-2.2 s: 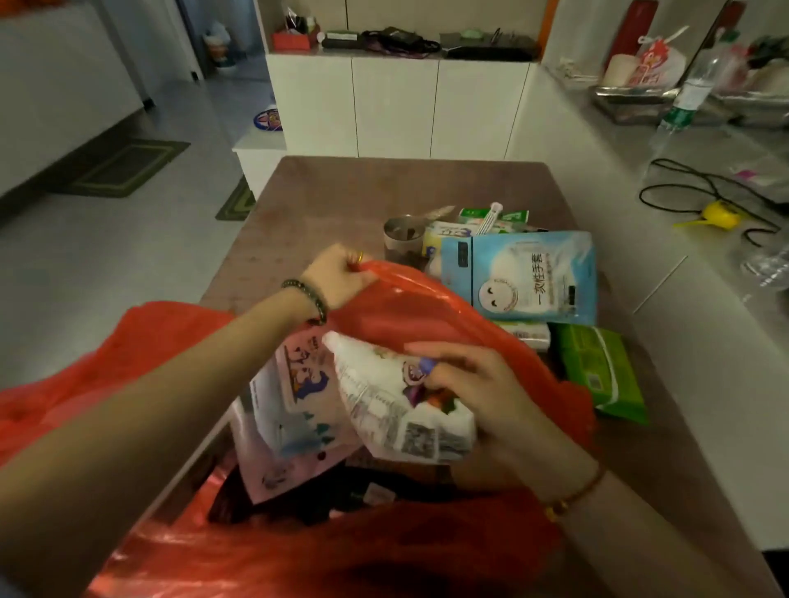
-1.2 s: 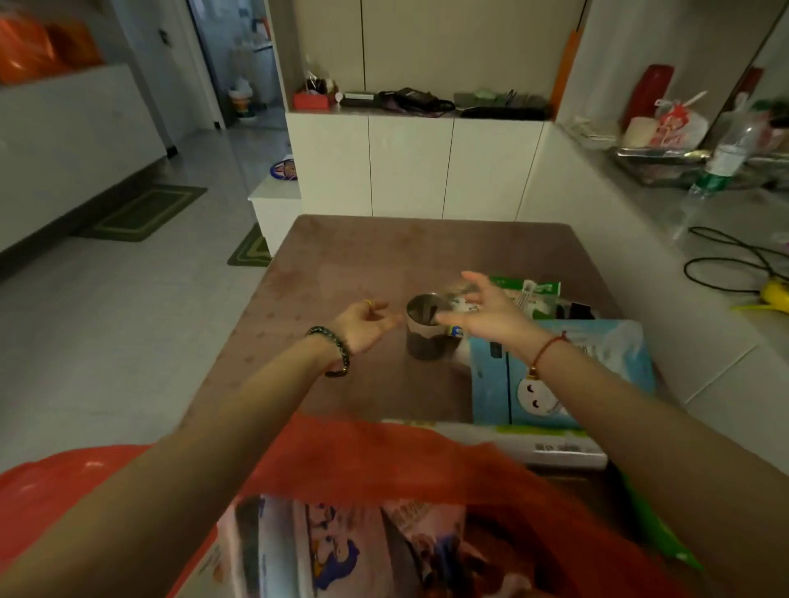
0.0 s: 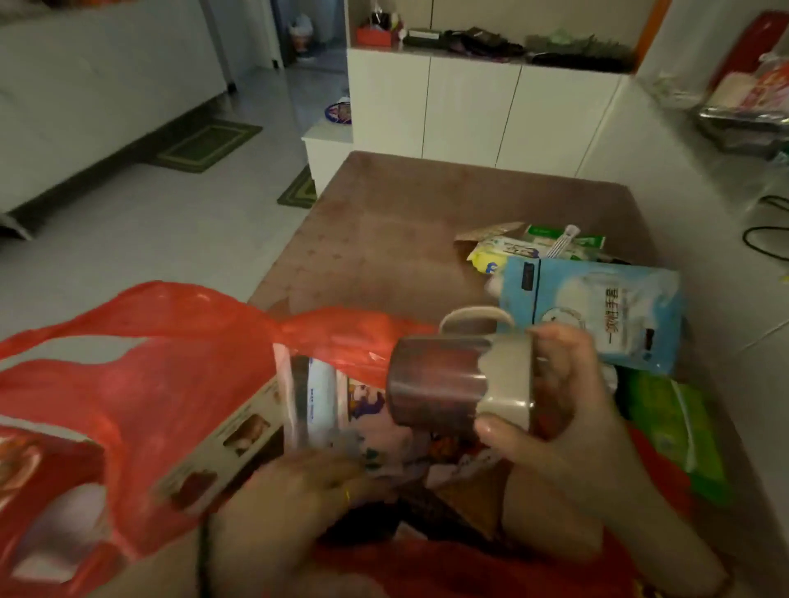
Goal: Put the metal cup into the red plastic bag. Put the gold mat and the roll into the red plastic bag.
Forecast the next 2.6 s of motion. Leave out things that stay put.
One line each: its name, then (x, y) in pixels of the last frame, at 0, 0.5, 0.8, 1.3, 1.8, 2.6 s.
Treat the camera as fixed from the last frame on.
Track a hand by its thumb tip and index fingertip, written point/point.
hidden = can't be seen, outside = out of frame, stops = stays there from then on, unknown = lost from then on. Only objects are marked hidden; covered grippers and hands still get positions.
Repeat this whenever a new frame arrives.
red plastic bag: (296, 469) (340, 423) (365, 396) (407, 352) stops
metal cup with handle: (466, 382) (438, 520) (441, 521) hidden hidden hidden
gold mat: (488, 231) (488, 231) (488, 231) (488, 231) (483, 226) (422, 212)
long cling film roll: (537, 367) (537, 367) (537, 367) (537, 367) (537, 367) (506, 350)
right hand: (469, 453)/(514, 338) (438, 594)/(438, 474) (481, 548)/(449, 439) (490, 238)/(508, 216) (486, 224)/(487, 216) (499, 373)/(485, 335)

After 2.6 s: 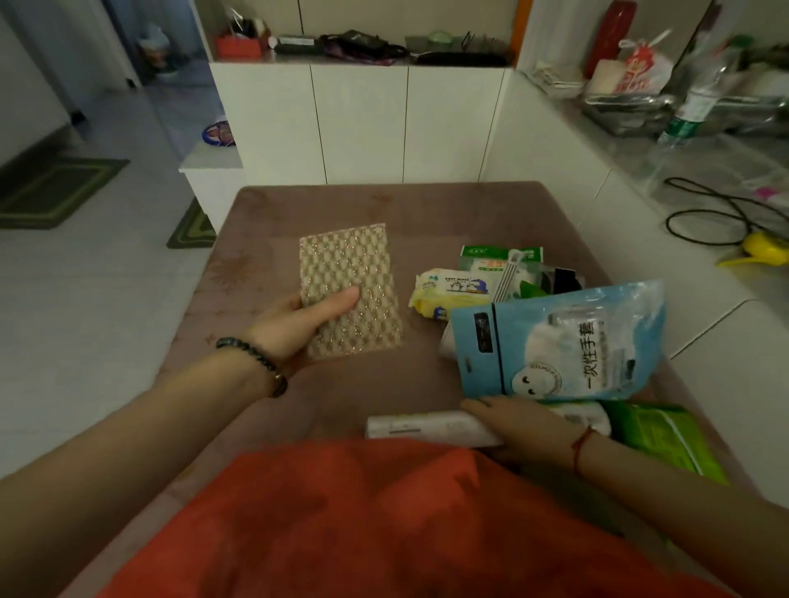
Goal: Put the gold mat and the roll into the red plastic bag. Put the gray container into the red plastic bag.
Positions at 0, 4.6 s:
long cling film roll: (487, 425) (316, 404)
left hand: (360, 297)/(356, 292) (576, 499)/(493, 462)
right hand: (482, 449)/(454, 403) (540, 509)/(520, 490)

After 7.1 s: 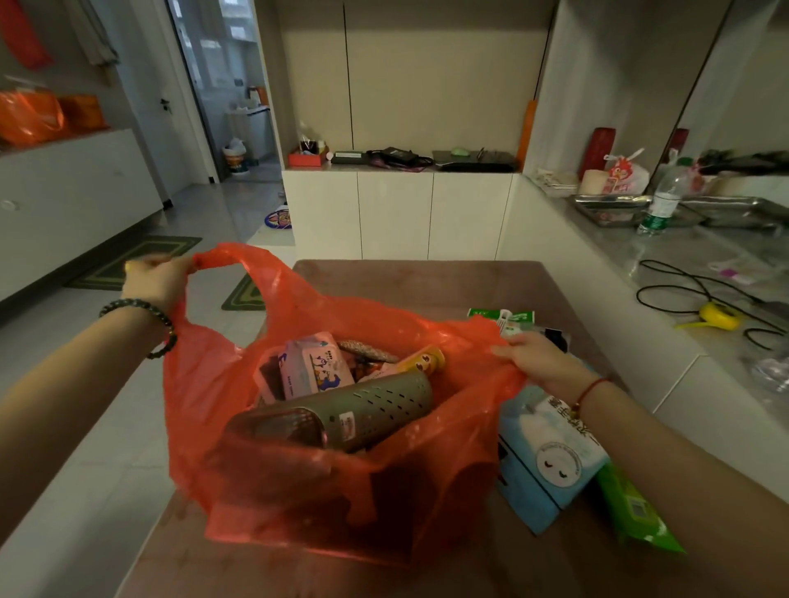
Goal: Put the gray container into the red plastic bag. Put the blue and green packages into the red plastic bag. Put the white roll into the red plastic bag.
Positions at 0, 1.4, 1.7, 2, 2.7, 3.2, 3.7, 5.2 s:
red plastic bag: (345, 425) (299, 421) (299, 421) (299, 421) (299, 421) (331, 435) (341, 436) (333, 410)
blue disposable glove package: (549, 450) (638, 372) (579, 424) (550, 444) (536, 409) (406, 421) (418, 382) (432, 380)
lime green package with white seam: (635, 508) (635, 508) (635, 508) (644, 499) (527, 366) (369, 360) (349, 355) (384, 349)
white lint roller: (497, 344) (497, 344) (497, 344) (497, 344) (497, 344) (497, 344) (497, 344) (496, 266)
left hand: (197, 262)/(195, 261) (624, 396)/(569, 328) (578, 426)/(577, 417) (553, 446)/(548, 432) (537, 395)/(534, 375) (368, 346)/(398, 369) (382, 354)/(393, 364) (481, 312)/(463, 272)
right hand: (488, 350)/(486, 357) (647, 402)/(643, 385) (660, 420)/(661, 415) (609, 497)/(651, 490) (508, 382)/(516, 325) (463, 386)/(464, 390) (481, 364)/(468, 367) (529, 281)/(534, 267)

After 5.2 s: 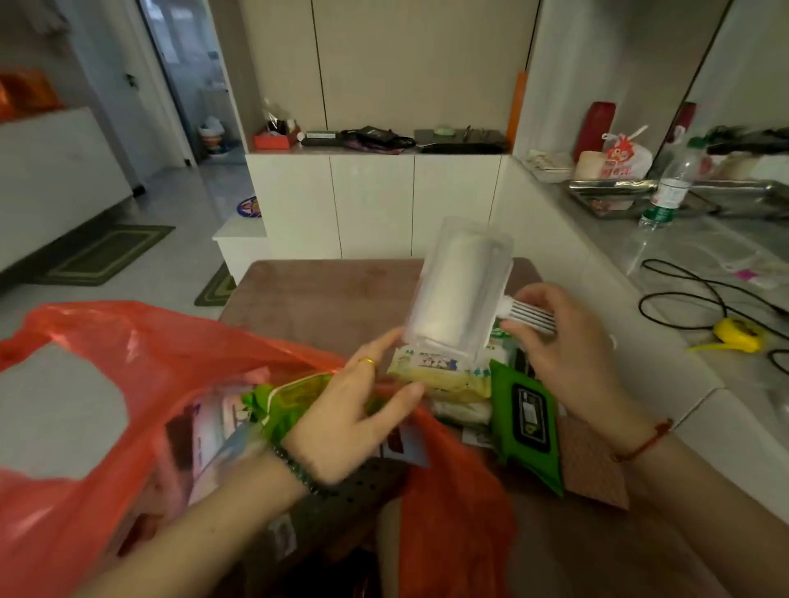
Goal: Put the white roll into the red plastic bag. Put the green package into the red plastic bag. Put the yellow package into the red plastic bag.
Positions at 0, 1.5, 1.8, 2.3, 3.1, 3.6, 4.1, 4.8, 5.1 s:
red plastic bag: (234, 469) (234, 469) (246, 490) (273, 480) (273, 480) (307, 506) (305, 487) (243, 478) (243, 478)
white lint roller: (460, 293) (343, 572) stops
green wipes pack with black lid: (528, 422) (528, 422) (528, 422) (524, 411) (302, 418) (232, 437) (193, 464) (188, 451) (188, 451)
yellow baby wipes pack: (441, 372) (441, 372) (441, 372) (441, 372) (441, 372) (441, 372) (441, 372) (432, 369) (438, 338)
left hand: (424, 382)/(406, 314) outside (429, 470)/(441, 441) (508, 382)/(472, 378) (196, 413)/(208, 415) (5, 389)/(32, 374) (21, 384)/(9, 346) (433, 335)/(418, 347) (438, 333)/(428, 355)
right hand: (501, 318)/(508, 299) outside (443, 471)/(434, 477) (500, 413)/(540, 391) (267, 425)/(262, 410) (199, 434)/(291, 398) (150, 492)/(212, 405) (438, 404)/(433, 336) (430, 353)/(456, 323)

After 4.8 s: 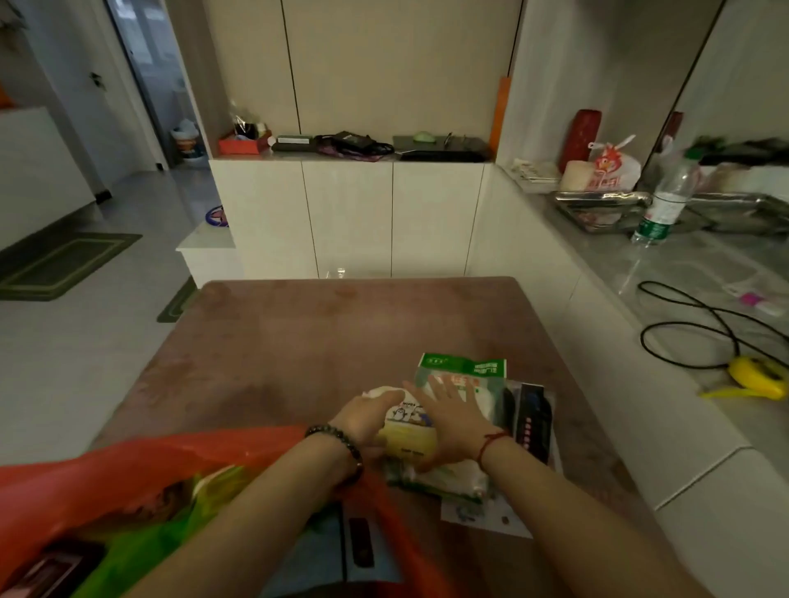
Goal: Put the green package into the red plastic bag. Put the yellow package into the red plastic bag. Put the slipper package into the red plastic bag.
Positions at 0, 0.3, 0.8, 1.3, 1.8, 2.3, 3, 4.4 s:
red plastic bag: (197, 518) (197, 518) (197, 518) (238, 547) (224, 555) (209, 531) stops
yellow baby wipes pack: (404, 425) (412, 389) (224, 502) outside outside outside stops
white package with green header: (456, 413) (456, 413) (456, 413) (456, 413) (456, 413) (456, 413) (452, 376) (350, 340)
black eye mask pack with striped card: (528, 422) (528, 422) (528, 422) (528, 422) (528, 422) (528, 422) (528, 422) (385, 382)
flat packs with pink and dark gray pads: (493, 508) (493, 508) (493, 508) (493, 508) (493, 508) (493, 508) (493, 508) (502, 459)
left hand: (404, 391)/(387, 401) (410, 389)/(399, 410) (248, 452)/(273, 398) outside (155, 586)/(141, 498) (395, 438)/(385, 402) (454, 393)/(432, 399) (388, 379)/(361, 368)
right hand: (412, 467)/(407, 380) (402, 407)/(433, 365) (386, 554)/(444, 443) (400, 544)/(382, 547) outside (502, 483)/(508, 463) (475, 388)/(471, 389) (504, 446)/(557, 439)

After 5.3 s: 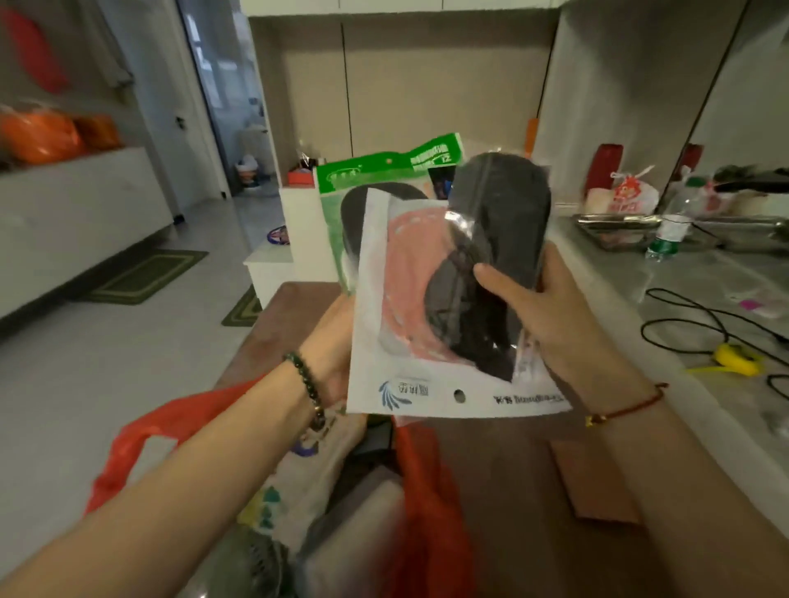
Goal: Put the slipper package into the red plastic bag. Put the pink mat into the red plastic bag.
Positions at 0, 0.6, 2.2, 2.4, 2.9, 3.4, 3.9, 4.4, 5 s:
red plastic bag: (296, 506) (296, 506) (302, 477) (299, 466) (290, 507) (317, 548) (284, 573) outside (220, 580)
white package with green header: (382, 210) (49, 328) (348, 417) stops
black eye mask pack with striped card: (382, 207) (29, 366) (389, 406) stops
flat packs with pink and dark gray pads: (456, 296) (216, 397) (406, 412) stops
pink mat: (594, 478) (594, 478) hidden (588, 479) (559, 360) outside (348, 534) (358, 523) hidden
left hand: (389, 272)/(412, 296) (157, 415)/(167, 379) (485, 491)/(474, 479) (479, 503)/(497, 495) (474, 492)/(490, 477) (406, 453)/(426, 446) (263, 545)/(286, 459) (29, 438)/(20, 458) (26, 300)/outside
right hand: (470, 269)/(492, 235) (375, 440)/(424, 386) (542, 460)/(523, 449) (590, 481)/(618, 467) (556, 380)/(552, 362) outside (355, 591)/(365, 555) (344, 562)/(367, 506) (507, 444)/(474, 412)

